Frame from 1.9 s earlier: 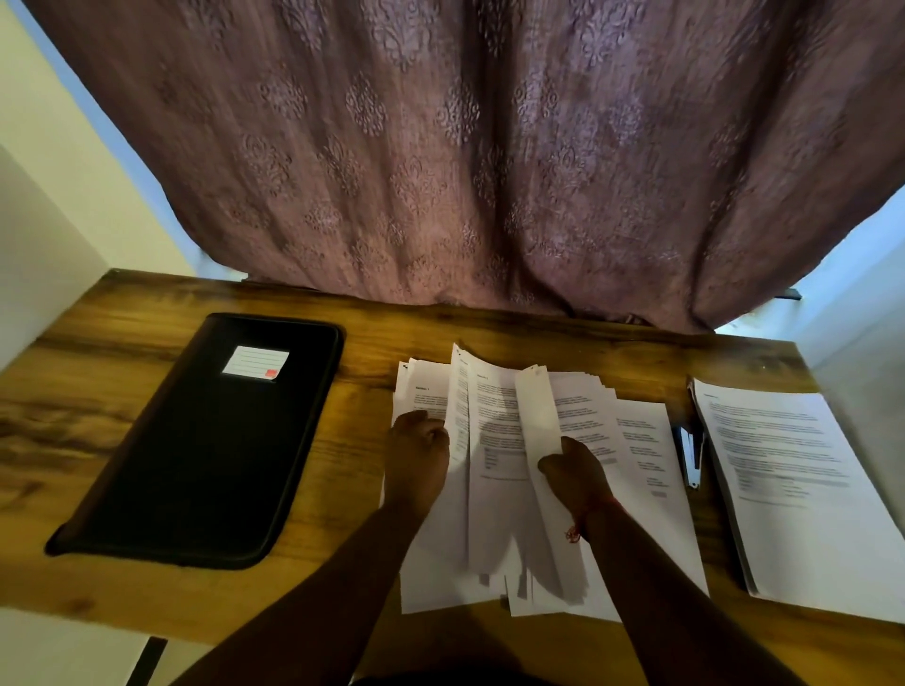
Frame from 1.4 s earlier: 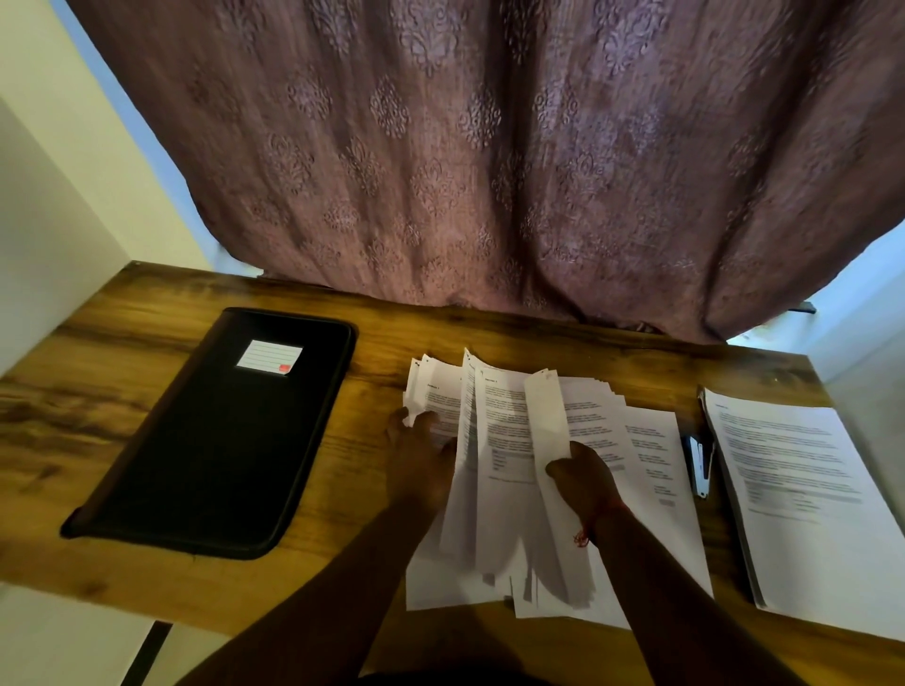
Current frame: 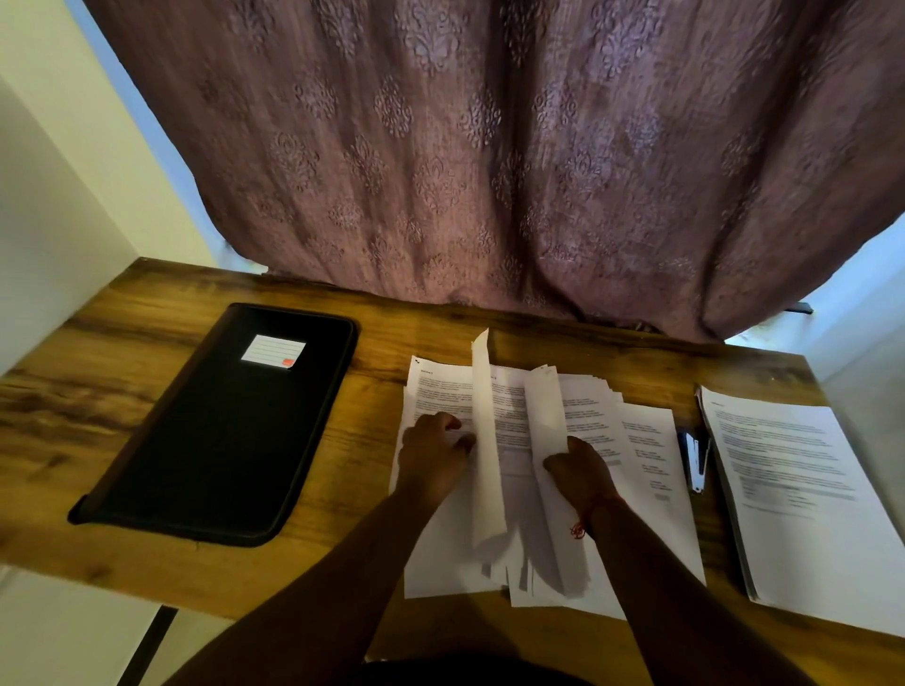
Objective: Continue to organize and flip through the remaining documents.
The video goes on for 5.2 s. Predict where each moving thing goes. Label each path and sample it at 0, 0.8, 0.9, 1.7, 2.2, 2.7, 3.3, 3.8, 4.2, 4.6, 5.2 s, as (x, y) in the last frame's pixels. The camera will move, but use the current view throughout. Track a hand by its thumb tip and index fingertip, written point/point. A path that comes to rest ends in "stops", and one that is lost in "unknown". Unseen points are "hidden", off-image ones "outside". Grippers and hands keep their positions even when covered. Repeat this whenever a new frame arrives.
bundle of printed pages: (554, 470) (553, 469) (553, 469) (553, 468) (553, 469) (553, 468) (547, 469) (563, 465) (627, 442) (526, 428) (544, 462)
loose pile of printed papers: (502, 484) (498, 485) (499, 485) (502, 483) (501, 485) (499, 485) (502, 486) (529, 558) (529, 558) (529, 558) (468, 495)
printed sheets with title: hidden hidden hidden hidden hidden hidden (465, 388) (538, 299) (510, 405) hidden hidden
left hand: (471, 435)/(453, 423) (459, 420)/(456, 419) (453, 432)/(449, 421) (463, 443)/(449, 425) (457, 431)/(440, 432) (448, 434)/(435, 434) (469, 397)/(459, 374) (499, 289)/(485, 220) (461, 371)/(464, 346) (518, 428)/(528, 411) (449, 443)/(447, 431)
right hand: (547, 458)/(549, 444) (547, 460)/(547, 446) (547, 460)/(545, 446) (547, 459)/(549, 444) (545, 458)/(546, 444) (546, 459)/(547, 444) (545, 459)/(546, 438) (555, 444)/(552, 429) (627, 421)/(635, 405) (511, 396)/(511, 408) (536, 452)/(536, 439)

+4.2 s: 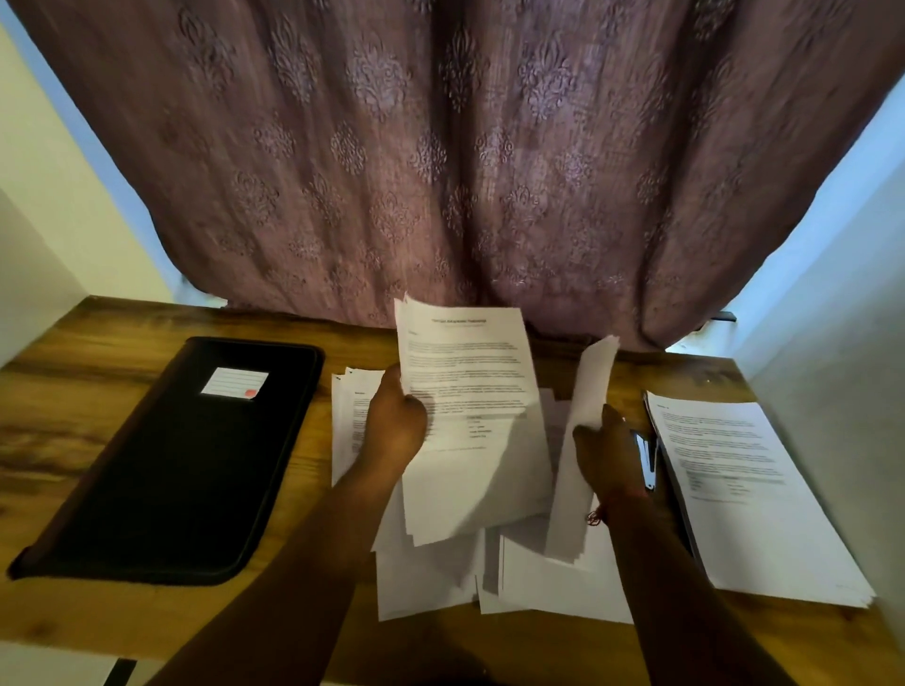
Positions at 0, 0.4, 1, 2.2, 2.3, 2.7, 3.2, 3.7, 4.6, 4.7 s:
bundle of printed pages: (581, 446) (488, 439) (508, 472) (519, 476) (520, 481) stops
loose pile of printed papers: (488, 545) (488, 545) (430, 488) (443, 474) (443, 471) (453, 475) (454, 482) (455, 481) (458, 486) (461, 488)
left hand: (423, 388)/(424, 364) (480, 439)/(489, 423) (416, 461)/(414, 449) (403, 447)/(403, 442) (424, 439)/(424, 441) (425, 447)/(435, 448) (422, 443)/(370, 433) (394, 444)/(390, 443) (417, 455)/(408, 445) (411, 463)/(395, 447)
right hand: (580, 425)/(586, 410) (472, 409)/(473, 421) (500, 463)/(499, 450) (512, 456)/(506, 437) (511, 457)/(506, 438) (508, 457)/(506, 444) stops

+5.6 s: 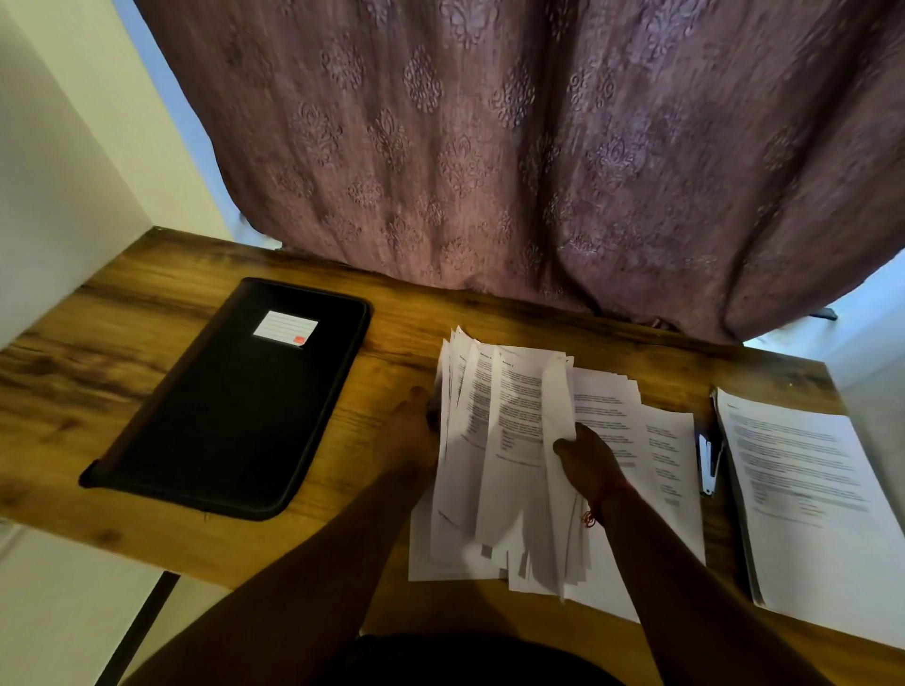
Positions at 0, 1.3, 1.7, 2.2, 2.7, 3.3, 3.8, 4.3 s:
bundle of printed pages: (561, 470) (562, 465) (583, 458) (642, 438) (623, 394) (505, 449) (556, 441) (562, 478)
loose pile of printed papers: (509, 470) (516, 470) (553, 510) (553, 510) (553, 510) (553, 510) (510, 473) (505, 469)
printed sheet: hidden (462, 375) (519, 288) (530, 333) (496, 441) hidden hidden hidden
left hand: (442, 406)/(435, 410) (454, 367)/(453, 362) (507, 277)/(515, 264) (466, 289)/(471, 281) (452, 403)/(443, 396) (483, 401)/(487, 409) (451, 422)/(445, 422) (416, 407)/(409, 401)
right hand: (555, 441)/(552, 428) (556, 436)/(551, 421) (575, 428)/(575, 413) (638, 404)/(644, 394) (609, 399)/(607, 380) (484, 406)/(483, 393) (543, 410)/(544, 401) (535, 448)/(537, 430)

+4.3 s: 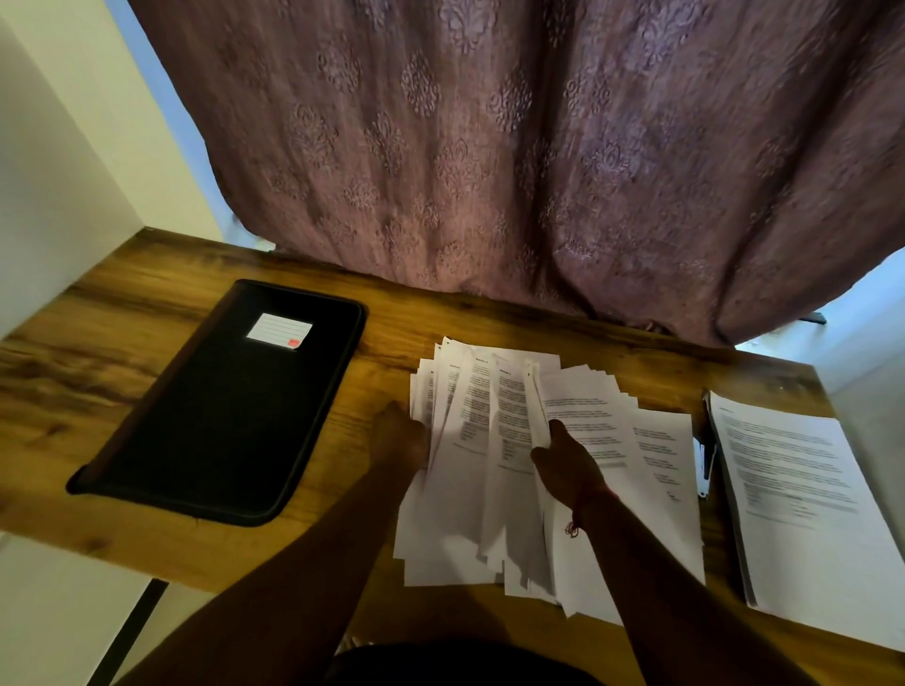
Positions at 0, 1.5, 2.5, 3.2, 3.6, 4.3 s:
loose pile of printed papers: (505, 474) (516, 476) (512, 475) (512, 475) (511, 473) (548, 527)
printed sheet: hidden hidden hidden (447, 431) (444, 437) (471, 379)
left hand: (412, 410)/(405, 405) (470, 416)/(464, 424) (446, 417)/(435, 400) (443, 411)/(446, 431) (446, 411)/(438, 413) (484, 330)/(490, 322)
right hand: (532, 452)/(533, 433) (536, 448)/(537, 423) (538, 448)/(536, 423) (538, 450)/(536, 423) (537, 450)/(536, 422) (557, 442)/(556, 421)

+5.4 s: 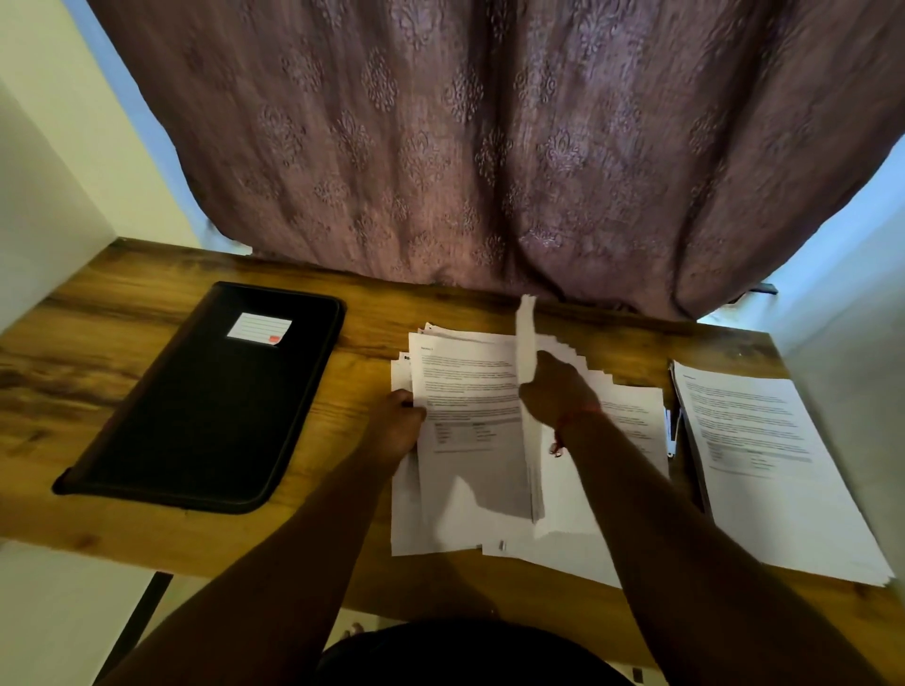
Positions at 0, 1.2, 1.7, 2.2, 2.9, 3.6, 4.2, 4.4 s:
bundle of printed pages: (530, 407) (478, 344) (518, 349) (514, 355) (513, 365) (502, 339) stops
left hand: (425, 406)/(433, 404) (417, 319)/(418, 300) (460, 299)/(453, 283) (453, 291)/(424, 238) (460, 301)/(446, 283) (447, 318)/(453, 310) (446, 293)/(435, 249) (440, 280)/(451, 262)
right hand: (518, 383)/(523, 371) (525, 355)/(527, 340) (563, 346)/(572, 322) (565, 322)/(569, 302) (579, 320)/(599, 290) (532, 348)/(543, 336) (572, 299)/(580, 278) (572, 284)/(563, 260)

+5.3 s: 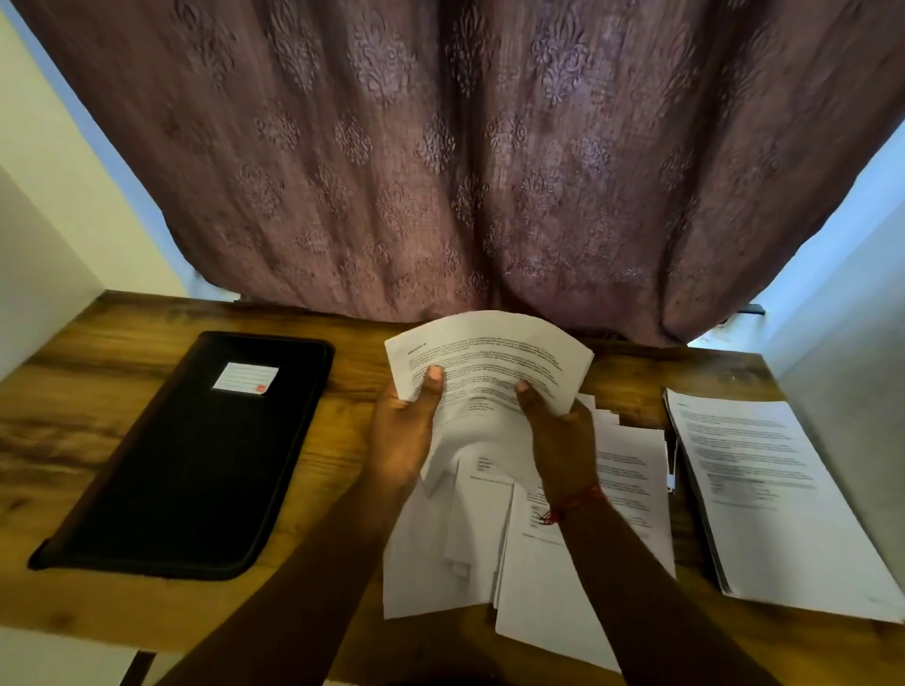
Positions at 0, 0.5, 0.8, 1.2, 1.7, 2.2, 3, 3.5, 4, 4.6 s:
left hand: (438, 367)/(441, 357) (447, 386)/(442, 374) (442, 389)/(439, 374) (422, 337)/(431, 312) (430, 339)/(441, 324) (425, 342)/(447, 315) (417, 361)/(431, 354) stops
right hand: (520, 381)/(526, 376) (528, 396)/(532, 391) (531, 400)/(535, 391) (548, 338)/(539, 320) (545, 337)/(530, 320) (510, 346)/(476, 310) (523, 377)/(533, 364) (507, 386)/(514, 380) stops

